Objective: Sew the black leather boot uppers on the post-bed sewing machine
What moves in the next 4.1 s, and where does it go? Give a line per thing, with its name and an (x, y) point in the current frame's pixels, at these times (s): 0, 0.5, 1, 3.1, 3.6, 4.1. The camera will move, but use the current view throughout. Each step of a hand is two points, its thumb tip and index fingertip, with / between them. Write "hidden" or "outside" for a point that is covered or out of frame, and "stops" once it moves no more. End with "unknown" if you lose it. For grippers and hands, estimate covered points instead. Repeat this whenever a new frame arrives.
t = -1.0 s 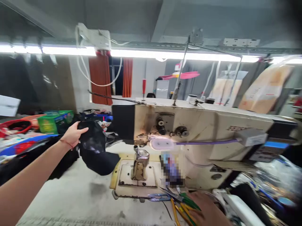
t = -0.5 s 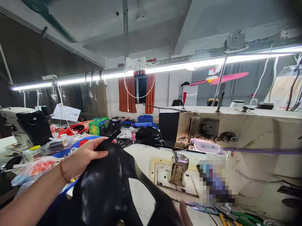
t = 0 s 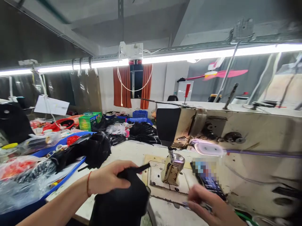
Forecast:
black leather boot upper: (120, 201) (153, 220) (159, 209) (169, 164) (169, 166) (170, 168)
left hand: (129, 190)/(140, 176) (154, 201)/(145, 169) (169, 187)/(166, 176) (170, 156)/(171, 156) unknown
right hand: (182, 199)/(185, 207) (167, 219)/outside (174, 196)/(178, 200) unknown

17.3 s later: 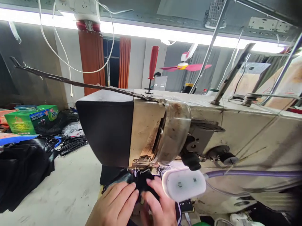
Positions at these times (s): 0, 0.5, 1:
black leather boot upper: (132, 185) (126, 179) (126, 177)
left hand: (126, 202)/(137, 192) (132, 199)/(137, 196) (133, 187)/(138, 183)
right hand: (152, 198)/(144, 191) (148, 194)/(142, 192) (148, 185)/(138, 182)

